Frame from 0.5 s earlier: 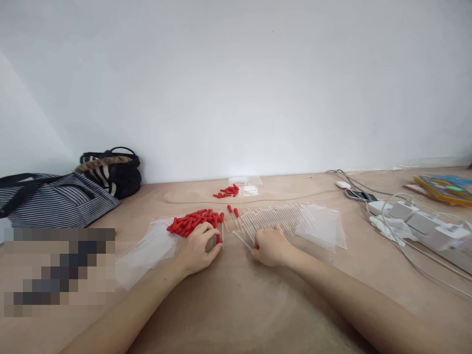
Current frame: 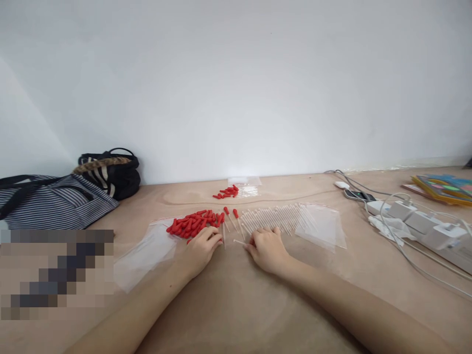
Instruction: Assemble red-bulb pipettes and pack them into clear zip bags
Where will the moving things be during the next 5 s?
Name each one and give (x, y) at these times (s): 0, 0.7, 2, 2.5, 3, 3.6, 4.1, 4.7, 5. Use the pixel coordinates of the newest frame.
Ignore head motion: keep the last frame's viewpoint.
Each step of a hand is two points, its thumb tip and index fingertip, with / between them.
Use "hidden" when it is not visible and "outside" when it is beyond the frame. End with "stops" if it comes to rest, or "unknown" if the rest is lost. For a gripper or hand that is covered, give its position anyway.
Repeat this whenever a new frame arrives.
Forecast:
red rubber bulb: (219, 239) (229, 247) (227, 250) (229, 255) (234, 241) (235, 212) stops
clear glass pipette tube: (243, 244) (250, 239) (245, 250) (247, 254) (249, 244) hidden hidden hidden (241, 227)
left hand: (220, 240)/(224, 242) (236, 249)/(230, 245) (238, 254)/(236, 243) (238, 259)/(239, 247) (230, 248)/(229, 234) (204, 237)/(206, 234) (205, 235)/(205, 237) (209, 234)/(211, 237) (215, 250)/(218, 246)
right hand: (246, 245)/(253, 249) (259, 243)/(253, 245) (255, 256)/(243, 255) (257, 256)/(241, 256) (255, 246)/(251, 249) (237, 220)/(238, 216) (229, 226)/(228, 226) (235, 223)/(236, 225) (243, 222)/(250, 233)

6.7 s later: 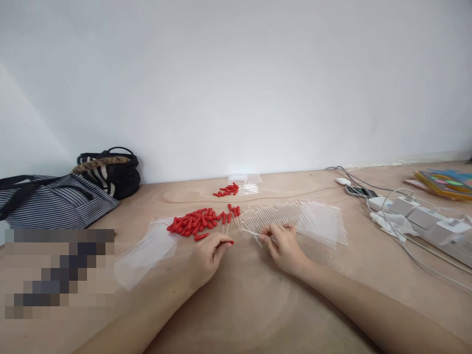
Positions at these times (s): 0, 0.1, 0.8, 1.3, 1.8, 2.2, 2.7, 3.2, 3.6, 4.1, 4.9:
red rubber bulb: (227, 243) (231, 247) (226, 241) (225, 245) (227, 249) (230, 253) (233, 248) (231, 251) (230, 253) (240, 210) (238, 210)
clear glass pipette tube: (253, 234) (254, 236) (246, 241) (246, 246) (247, 251) (250, 253) (251, 246) (250, 248) (250, 249) (247, 223) (241, 225)
left hand: (227, 242)/(229, 242) (234, 251)/(235, 243) (231, 244)/(230, 237) (236, 245)/(238, 239) (237, 253)/(237, 240) (241, 258)/(240, 245) (238, 252)/(240, 246) (241, 253)/(243, 249) (242, 255)/(242, 251) (222, 249)/(224, 239) (229, 238)/(231, 234)
right hand: (263, 235)/(262, 240) (266, 236)/(259, 233) (257, 245)/(252, 248) (258, 251)/(250, 251) (258, 256)/(251, 256) (263, 253)/(253, 253) (261, 247)/(256, 248) (257, 247)/(252, 249) (256, 249)/(251, 250) (251, 222)/(248, 224) (242, 220)/(244, 223)

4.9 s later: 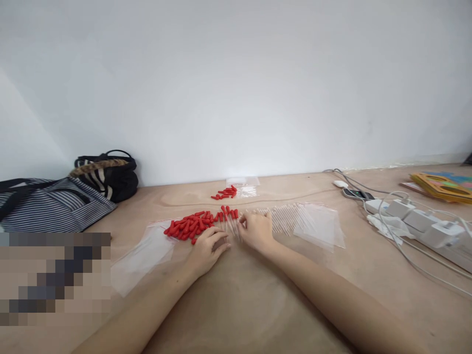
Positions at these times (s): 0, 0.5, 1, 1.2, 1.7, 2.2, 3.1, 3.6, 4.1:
red rubber bulb: hidden hidden (214, 208) (226, 239) (231, 257) (225, 247) (226, 255) stops
clear glass pipette tube: hidden hidden hidden hidden (252, 236) (243, 246) (243, 252) stops
left hand: (227, 241)/(229, 238) (217, 215)/(214, 218) (218, 213)/(217, 218) (221, 244)/(224, 244) (236, 257)/(239, 260) (230, 249)/(230, 247) (234, 256)/(236, 252) stops
right hand: (240, 223)/(242, 226) (250, 240)/(255, 240) (250, 236)/(250, 242) (250, 236)/(251, 241) (263, 240)/(255, 239) (256, 250)/(253, 253) (254, 253)/(244, 254) (250, 253)/(244, 254) (251, 250)/(248, 254)

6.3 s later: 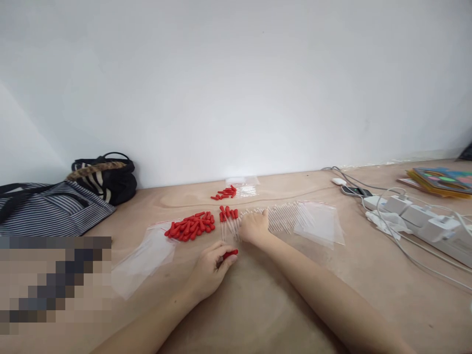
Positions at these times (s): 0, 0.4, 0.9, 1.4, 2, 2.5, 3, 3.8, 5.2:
red rubber bulb: (230, 254) (230, 251) (231, 248) (230, 245) (227, 250) (231, 254) (231, 256) (230, 246) (235, 212)
clear glass pipette tube: hidden (251, 227) (247, 244) (246, 247) (244, 252) (249, 250) (249, 252) (247, 249) (238, 228)
left hand: (234, 255)/(239, 257) (235, 255)/(237, 250) (239, 251)/(239, 249) (237, 249)/(238, 248) (234, 251)/(235, 247) (239, 257)/(241, 252) (241, 259)/(242, 255) (235, 250)/(232, 240) (203, 228)/(206, 226)
right hand: (244, 228)/(244, 229) (258, 228)/(257, 230) (261, 249)/(251, 247) (258, 258)/(250, 256) (256, 259)/(249, 258) (258, 247)/(252, 249) (254, 250)/(253, 257) (250, 250)/(252, 255) (246, 226)/(250, 230)

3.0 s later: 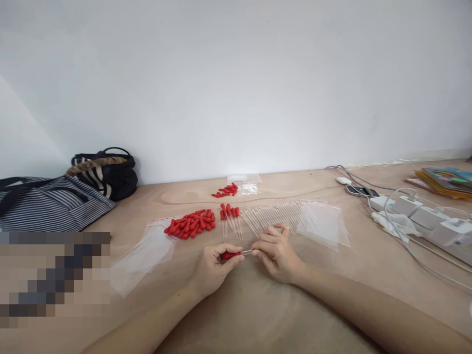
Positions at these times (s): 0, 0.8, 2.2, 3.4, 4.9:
red rubber bulb: (232, 255) (230, 245) (236, 210) stops
clear glass pipette tube: (250, 252) (248, 248) (239, 227) stops
clear glass pipette tube: hidden hidden hidden (252, 240) (247, 251)
left hand: (242, 258)/(243, 254) (235, 249)/(232, 238) (203, 226)/(207, 224) (236, 250)/(239, 250) (240, 255)/(239, 254)
right hand: (255, 249)/(254, 256) (250, 249)/(253, 254) (247, 224)/(251, 228) (262, 242)/(260, 245) (257, 252)/(244, 253)

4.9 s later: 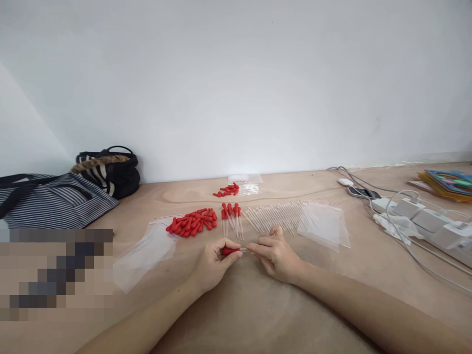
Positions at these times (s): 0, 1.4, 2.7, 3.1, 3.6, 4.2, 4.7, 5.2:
red rubber bulb: (230, 251) (240, 211) stops
clear glass pipette tube: (248, 250) (244, 225) (243, 230) stops
red rubber bulb: hidden (209, 226) (241, 256) (237, 247) (229, 250) (230, 245) (229, 244) (229, 249)
clear glass pipette tube: hidden hidden (248, 216) (255, 219) (259, 249) (250, 243) (246, 247) (247, 249)
left hand: (241, 253)/(239, 253) (208, 228)/(212, 226) (239, 257)/(247, 260) (236, 248)/(242, 250) (229, 251)/(235, 252) (235, 247)/(236, 247) (236, 246)/(235, 246) (237, 250)/(236, 250)
right hand: (257, 251)/(244, 252) (243, 221)/(244, 216) (248, 222)/(250, 222) (258, 218)/(260, 221) (269, 250)/(273, 249) (260, 246)/(255, 244) (254, 251)/(247, 250) (254, 255)/(244, 253)

